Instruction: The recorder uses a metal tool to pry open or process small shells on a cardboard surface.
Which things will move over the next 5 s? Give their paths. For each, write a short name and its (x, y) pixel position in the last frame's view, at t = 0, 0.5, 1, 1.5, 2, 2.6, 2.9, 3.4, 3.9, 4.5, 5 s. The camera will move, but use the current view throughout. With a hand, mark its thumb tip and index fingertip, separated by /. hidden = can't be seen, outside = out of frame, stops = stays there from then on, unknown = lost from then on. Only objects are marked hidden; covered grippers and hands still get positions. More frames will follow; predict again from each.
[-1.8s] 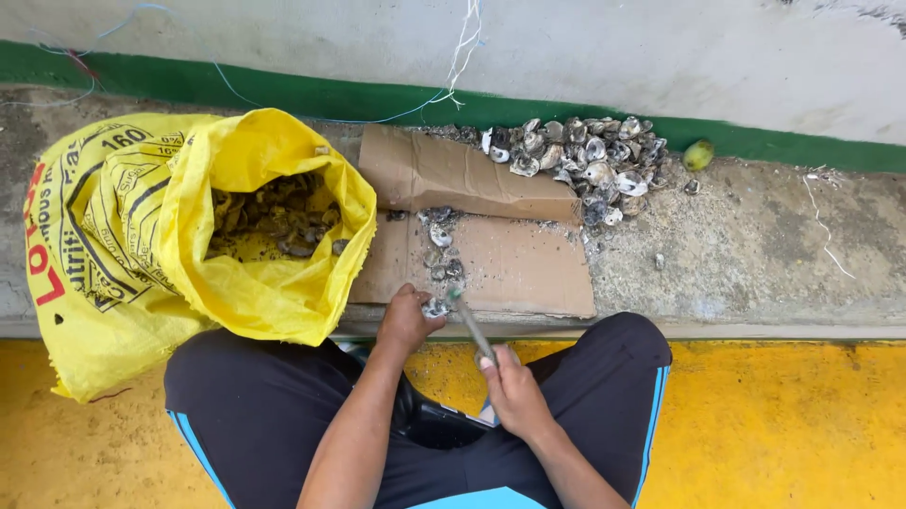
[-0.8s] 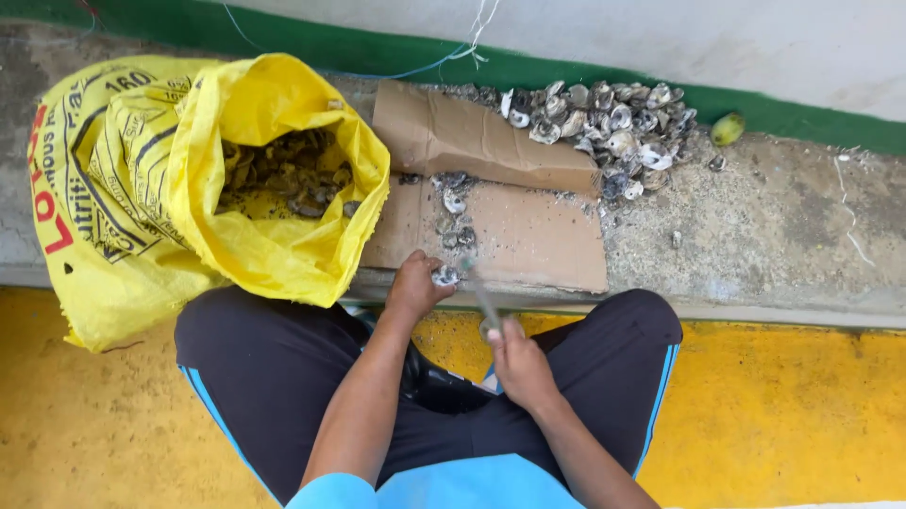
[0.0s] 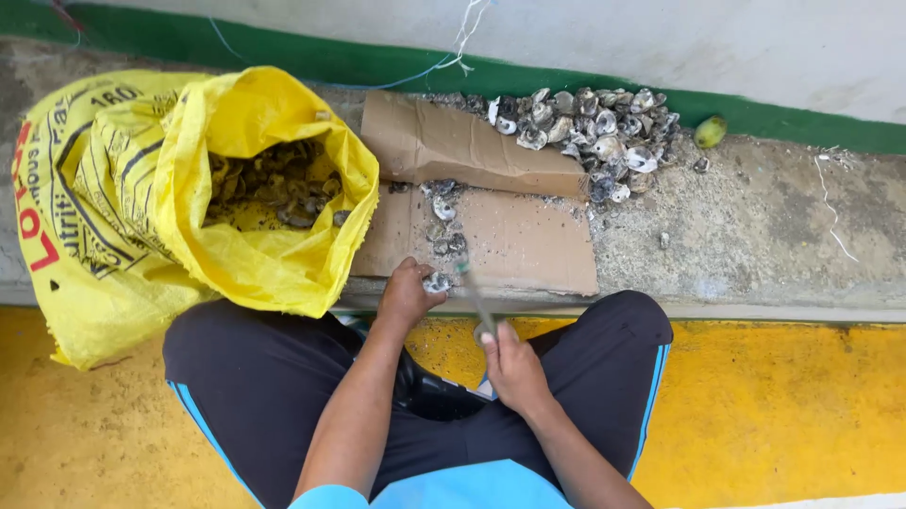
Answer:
metal rod tool with green-bound spike: (477, 300) (482, 294) (481, 293) (486, 290) (479, 292) (487, 290) (486, 294) (478, 293) (528, 274) (506, 290) (501, 287)
small gray and white oyster shell: (437, 283) (436, 283) (438, 279) (437, 278) (437, 278) (438, 277) (439, 281) (440, 277) (443, 259) (452, 245) (453, 248)
left hand: (443, 296)/(433, 271) (443, 298)/(432, 272) (443, 294)/(432, 268) (443, 294)/(432, 269) (444, 295)/(434, 270) (445, 296)/(434, 269) (445, 296)/(434, 268) (445, 295)/(435, 269) (442, 255)/(448, 256) (441, 239)/(461, 243) (442, 242)/(462, 245)
right hand: (488, 334)/(492, 327) (487, 333)/(491, 330) (491, 327)/(496, 330) (490, 329)/(495, 331) (488, 330)/(495, 332) (492, 331)/(495, 328) (490, 332)/(496, 328) (490, 331)/(497, 334) (529, 314)/(516, 322) (511, 330)/(503, 326) (509, 327)/(503, 326)

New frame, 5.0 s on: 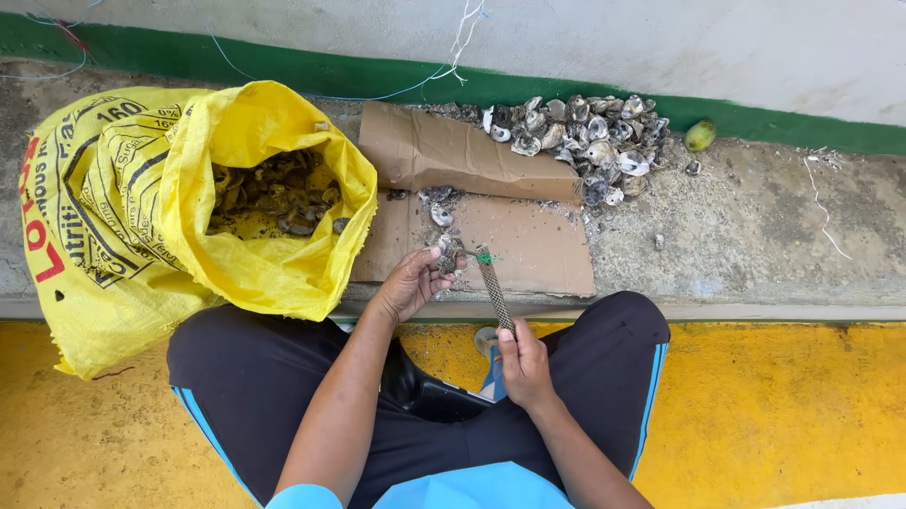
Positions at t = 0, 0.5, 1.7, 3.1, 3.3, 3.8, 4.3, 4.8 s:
metal rod tool with green-bound spike: (495, 291) (504, 284) (503, 284) (484, 296) (484, 296) (485, 295) (480, 302) (503, 284)
small gray and white oyster shell: (447, 254) (445, 284) (433, 268) (437, 274) (437, 274) (436, 275) (446, 287) (447, 287)
left hand: (437, 249)/(456, 251) (448, 303)/(445, 271) (439, 279)/(426, 252) (447, 288)/(435, 260) (447, 288)/(435, 261) (446, 290)/(435, 262) (452, 302)/(436, 278) (454, 302)/(440, 280)

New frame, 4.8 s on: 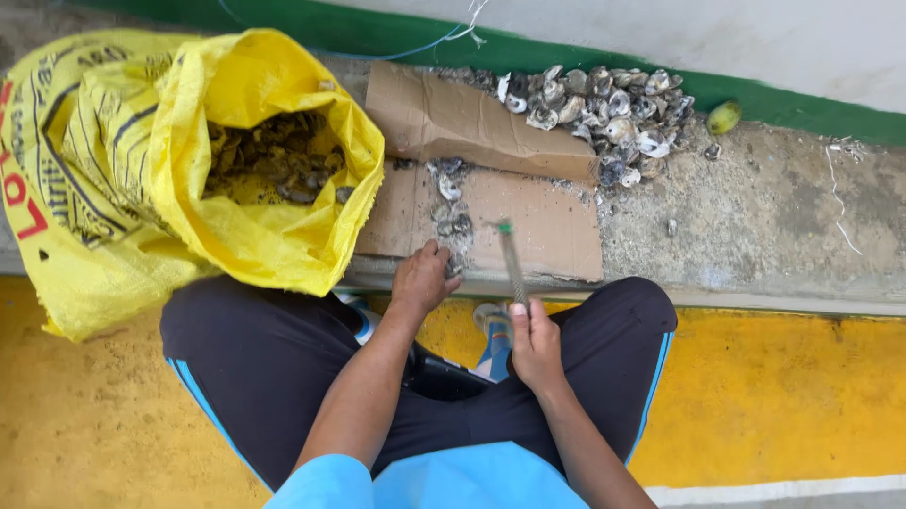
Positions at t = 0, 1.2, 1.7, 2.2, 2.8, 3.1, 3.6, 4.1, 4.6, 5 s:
metal rod tool with green-bound spike: (512, 266) (524, 266) (515, 269) (515, 268) (513, 273) (512, 272) (510, 273) (507, 275) (494, 280) (492, 279)
small gray and white oyster shell: (452, 266) (453, 262) (449, 266) (450, 267) (448, 269) (449, 265) (450, 269) (435, 256) (446, 266) (445, 263)
left hand: (458, 282)/(445, 258) (459, 284)/(446, 257) (458, 285)/(444, 259) (458, 286)/(445, 258) (457, 285)/(442, 259) (457, 289)/(443, 260) (459, 291)/(445, 260) (453, 264)/(440, 259) (454, 279)/(440, 245) (446, 284)/(438, 247)
right hand: (514, 307)/(508, 308) (512, 314)/(511, 314) (509, 310)/(506, 312) (512, 310)/(512, 316) (512, 312)/(510, 318) (509, 319)/(508, 319) (513, 315)/(508, 321) (515, 312)/(507, 319) (506, 312)/(503, 320) (503, 312)/(504, 326)

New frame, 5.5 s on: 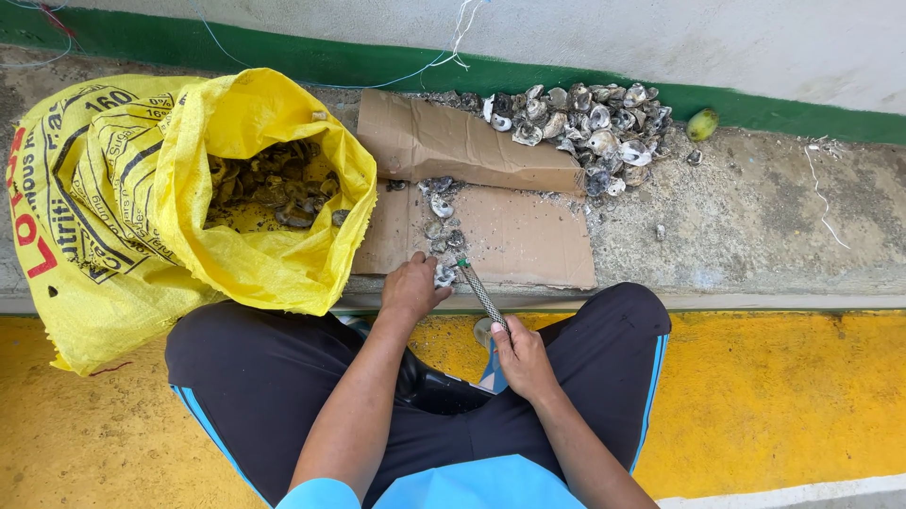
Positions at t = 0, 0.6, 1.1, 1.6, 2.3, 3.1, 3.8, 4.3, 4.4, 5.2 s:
metal rod tool with green-bound spike: (480, 293) (475, 297) (467, 300) (463, 304) (461, 316) (464, 312) (460, 311) (466, 300) (459, 304) (459, 317)
small gray and white oyster shell: (443, 276) (428, 287) (431, 290) stops
left hand: (448, 295)/(432, 266) (438, 301)/(411, 273) (438, 308)/(418, 278) (439, 309)/(420, 278) (441, 314)/(419, 284) (441, 310)/(421, 283) (440, 306)/(418, 282) (442, 306)/(419, 285) (442, 305)/(421, 283) (444, 312)/(422, 289)
right hand: (495, 324)/(499, 337) (490, 328)/(497, 337) (483, 330)/(487, 336) (479, 338)/(481, 338) (481, 344)/(485, 340) (481, 344)/(488, 342) (478, 339)/(482, 334) (483, 335)/(485, 332) (481, 337)/(484, 333) (478, 346)/(484, 346)

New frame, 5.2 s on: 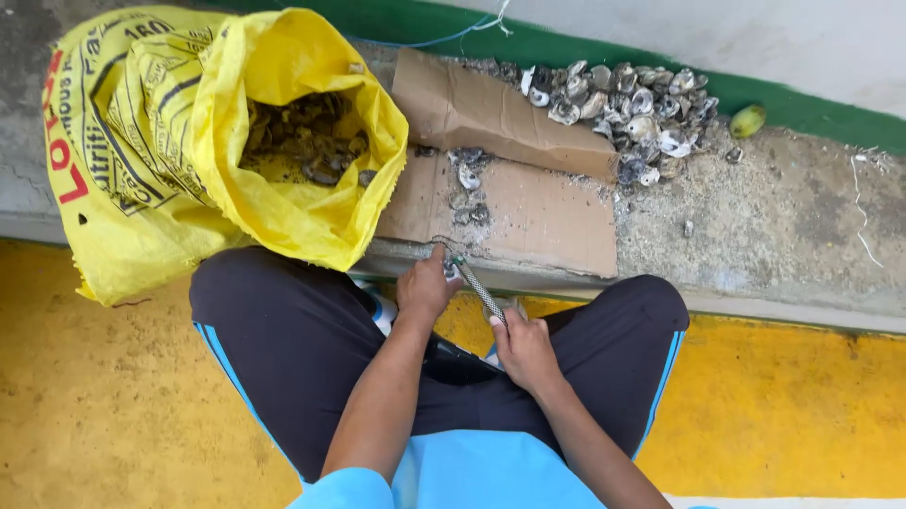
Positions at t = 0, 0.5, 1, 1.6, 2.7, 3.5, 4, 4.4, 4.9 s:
metal rod tool with green-bound spike: (480, 290) (488, 277) (497, 269) (490, 279) (571, 258) (593, 190) stops
small gray and white oyster shell: (450, 269) (451, 268) (452, 267) (453, 271) (546, 155) hidden hidden hidden hidden
small gray-brown oyster shell: (462, 216) (462, 216) (462, 216) (462, 216) hidden hidden hidden hidden (474, 169)
left hand: (463, 286)/(443, 261) (461, 284)/(441, 260) (462, 285)/(442, 259) (462, 287)/(441, 263) (561, 219)/(515, 165) (470, 209)/(483, 176) (477, 195)/(482, 171) (472, 191)/(482, 171) (464, 184)/(474, 177)
right hand: (495, 322)/(500, 322) (503, 315)/(505, 313) (504, 313)/(505, 309) (502, 319)/(505, 320) (579, 291)/(559, 297) (679, 49)/(686, 53) unknown

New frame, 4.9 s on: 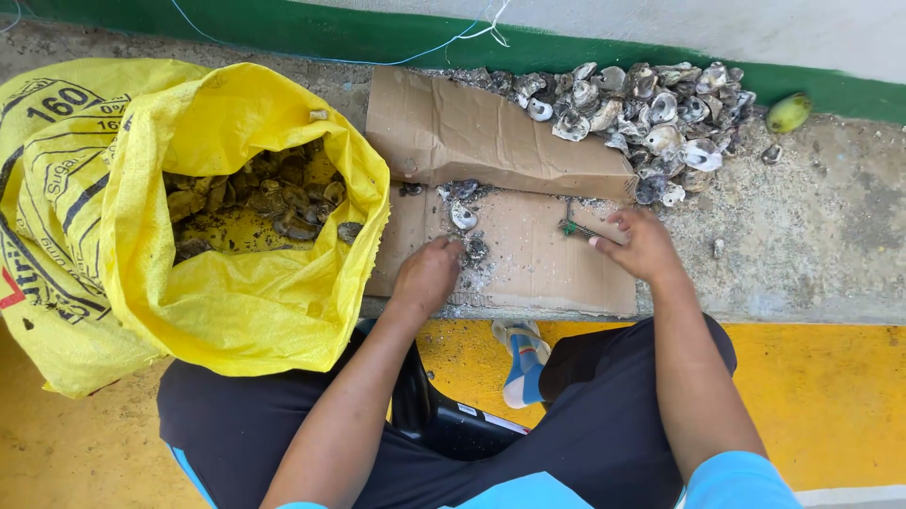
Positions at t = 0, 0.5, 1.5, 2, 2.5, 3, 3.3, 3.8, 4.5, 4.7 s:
metal rod tool with green-bound spike: (595, 238) (595, 228) (517, 288) (495, 295) (490, 300) (517, 297) (511, 292) (518, 291) (494, 310) (505, 300)
small gray-brown oyster shell: (459, 246) (443, 252) (447, 257) (450, 269) (447, 277) (448, 277) (448, 278) (451, 274) (449, 286) (448, 282)
left hand: (449, 264)/(460, 251) (454, 256)/(449, 246) (450, 276)/(445, 237) (449, 294)/(456, 243) (443, 293)/(457, 233) (445, 294)/(455, 235) (445, 295)/(455, 237) stops
right hand: (597, 244)/(613, 220) (602, 250)/(606, 241) (528, 330)/(519, 322) (510, 335)/(513, 323) (500, 340)/(504, 330) (508, 342)/(513, 329) (510, 341)/(515, 329) (514, 338)/(516, 323) (507, 345)/(513, 332) (505, 348)/(510, 337)

